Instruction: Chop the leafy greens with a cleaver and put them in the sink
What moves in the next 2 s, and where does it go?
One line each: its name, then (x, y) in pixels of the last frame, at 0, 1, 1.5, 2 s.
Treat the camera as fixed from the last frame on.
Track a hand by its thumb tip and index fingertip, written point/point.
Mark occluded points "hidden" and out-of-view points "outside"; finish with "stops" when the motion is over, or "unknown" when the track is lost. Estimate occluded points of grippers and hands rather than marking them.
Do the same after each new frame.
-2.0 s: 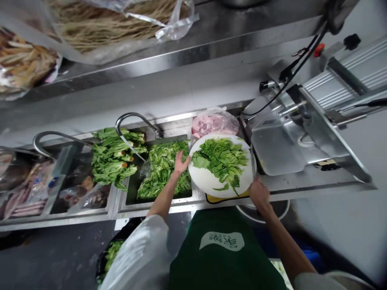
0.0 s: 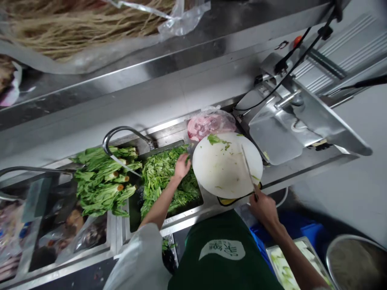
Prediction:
steel cleaver with black handle: (247, 168) (207, 160) (163, 180) (158, 182)
left hand: (190, 160)/(191, 155) (146, 220)/(150, 221) outside (136, 254)/(139, 245)
right hand: (252, 194)/(251, 184) (209, 180)/(212, 173) (173, 190)/(171, 183) (171, 188)/(172, 187)

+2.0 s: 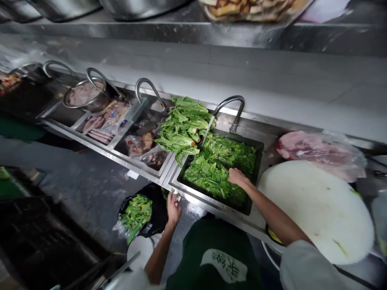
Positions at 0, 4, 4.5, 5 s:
steel cleaver with black handle: (223, 164) hidden hidden (300, 192)
handful of loose lettuce leaves: hidden (85, 180) (89, 189) (93, 200)
left hand: (178, 201)/(182, 197) (103, 183)/(104, 189) unknown

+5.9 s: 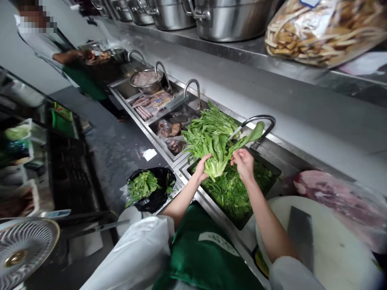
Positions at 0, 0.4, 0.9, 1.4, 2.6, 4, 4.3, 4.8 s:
steel cleaver with black handle: (301, 235) (301, 235) hidden hidden (298, 239) (355, 271) outside (335, 266)
head of long-leaf lettuce: (216, 151) (188, 161) (118, 192) hidden (234, 206) (263, 217) (271, 224) (271, 224)
long outer lettuce leaf: (249, 137) (282, 145) hidden hidden hidden hidden hidden hidden
outer lettuce leaf: hidden hidden (133, 182) (101, 189) hidden hidden hidden hidden
lettuce stem end: hidden hidden hidden hidden (266, 228) (310, 256) (326, 256) (187, 224)
left hand: (212, 156)/(214, 159) (190, 165)/(192, 165) (119, 196)/(123, 195) unknown
right hand: (231, 153)/(234, 156) (245, 168)/(248, 166) (133, 199)/(140, 196) (104, 207)/(115, 203) (283, 280)/(292, 264) outside outside outside

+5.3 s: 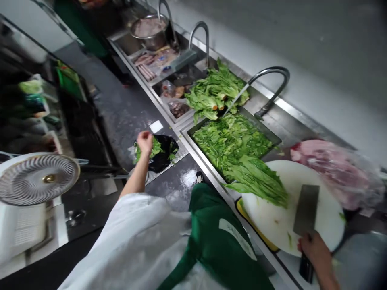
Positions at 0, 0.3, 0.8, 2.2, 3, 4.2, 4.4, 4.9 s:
steel cleaver with black handle: (307, 211) (310, 212) (315, 217) (317, 221) (317, 221) (317, 221) (315, 225) (334, 242)
head of long-leaf lettuce: (258, 180) (258, 180) (270, 186) (261, 184) (278, 187) (302, 204) (297, 200) (296, 198)
left hand: (156, 135)/(156, 133) (240, 155)/(243, 149) (267, 198)/(289, 190) (252, 171)/(256, 165) (267, 188)/(264, 169) (275, 207)/(300, 190) (283, 214)/(298, 188) (279, 202)/(302, 192)
right hand: (305, 235)/(302, 233) (304, 232)/(303, 231) (313, 241)/(322, 246) (273, 184)/(283, 177) (274, 199)/(287, 204) (279, 225)/(280, 218) (307, 251)/(317, 245) (326, 279)/(336, 273)

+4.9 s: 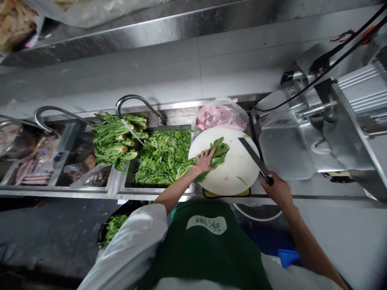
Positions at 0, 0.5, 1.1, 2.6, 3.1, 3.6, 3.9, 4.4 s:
steel cleaver with black handle: (252, 155) (231, 156) (223, 148) hidden (245, 156) (243, 154) (248, 154) (236, 164)
head of long-leaf lettuce: (210, 159) (207, 161) (205, 172) (190, 180) (190, 180) (212, 155) (225, 153) (221, 148)
lettuce leaf tips: hidden hidden (216, 150) (84, 241) hidden hidden hidden hidden
left hand: (214, 167)/(216, 148) (214, 172)/(206, 148) (213, 181)/(216, 167) (87, 241)/(87, 249) (169, 184)/(166, 176) (219, 159)/(205, 153) (216, 161)/(207, 155) (232, 166)/(232, 165)
right hand: (265, 181)/(266, 172) (241, 177)/(242, 179) (235, 162)/(237, 166) unknown

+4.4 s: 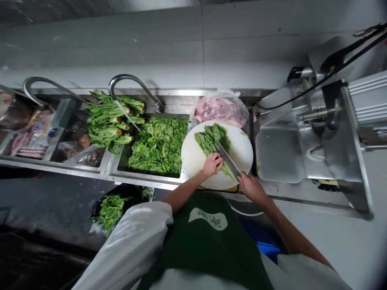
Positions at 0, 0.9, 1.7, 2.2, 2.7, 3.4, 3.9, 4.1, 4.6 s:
steel cleaver with black handle: (228, 161) (228, 174) (225, 174) (227, 177) (227, 179) (243, 171) (245, 175) (240, 169) (241, 170)
left hand: (223, 162)/(225, 161) (218, 172)/(219, 170) (219, 173)/(220, 171) (218, 173)/(220, 172) (218, 173)/(219, 172) (223, 158)/(223, 158) (234, 162)/(233, 164) stops
right hand: (239, 179)/(240, 179) (244, 199)/(245, 200) (239, 198)/(240, 199) (238, 198)/(239, 199) (237, 198)/(238, 200) (254, 196)/(257, 197) (259, 198)/(257, 193) (256, 193)/(255, 191) (253, 191)/(252, 191)

